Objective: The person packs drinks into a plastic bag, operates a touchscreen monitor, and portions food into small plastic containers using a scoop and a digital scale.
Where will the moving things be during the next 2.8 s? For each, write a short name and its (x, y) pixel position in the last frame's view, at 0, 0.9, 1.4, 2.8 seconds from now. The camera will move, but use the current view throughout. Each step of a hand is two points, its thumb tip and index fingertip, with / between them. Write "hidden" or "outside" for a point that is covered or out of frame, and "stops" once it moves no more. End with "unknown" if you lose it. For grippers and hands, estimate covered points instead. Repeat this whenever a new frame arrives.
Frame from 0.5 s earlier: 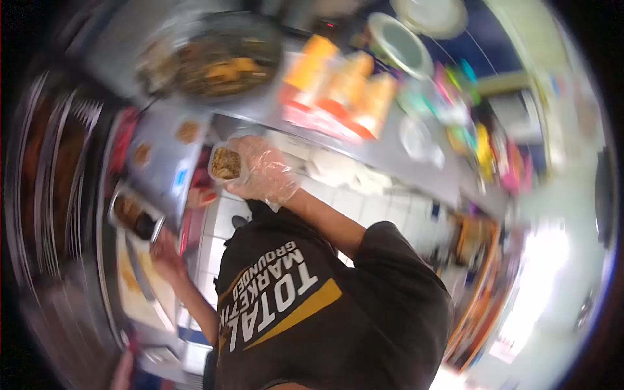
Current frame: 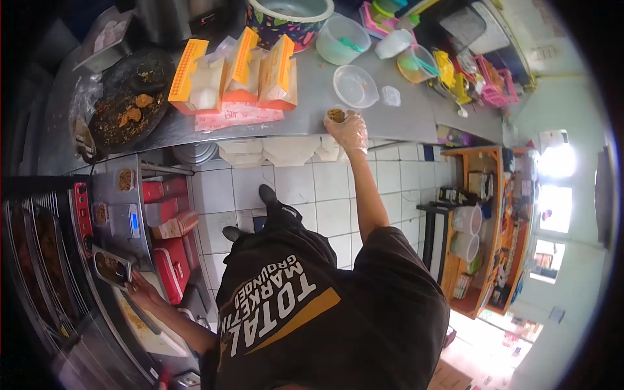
small plastic cup of brown food: (336, 116) (253, 222) hidden hidden
steel food pan with black scoop: (113, 267) (144, 324) (185, 389) outside
sliding glass door of food warmer: (93, 359) (93, 359) (102, 370) (92, 367)
left hand: (125, 281)/(126, 273) (161, 341)/(153, 337) outside outside
right hand: (329, 119)/(347, 116) (138, 296)/(135, 287) outside outside

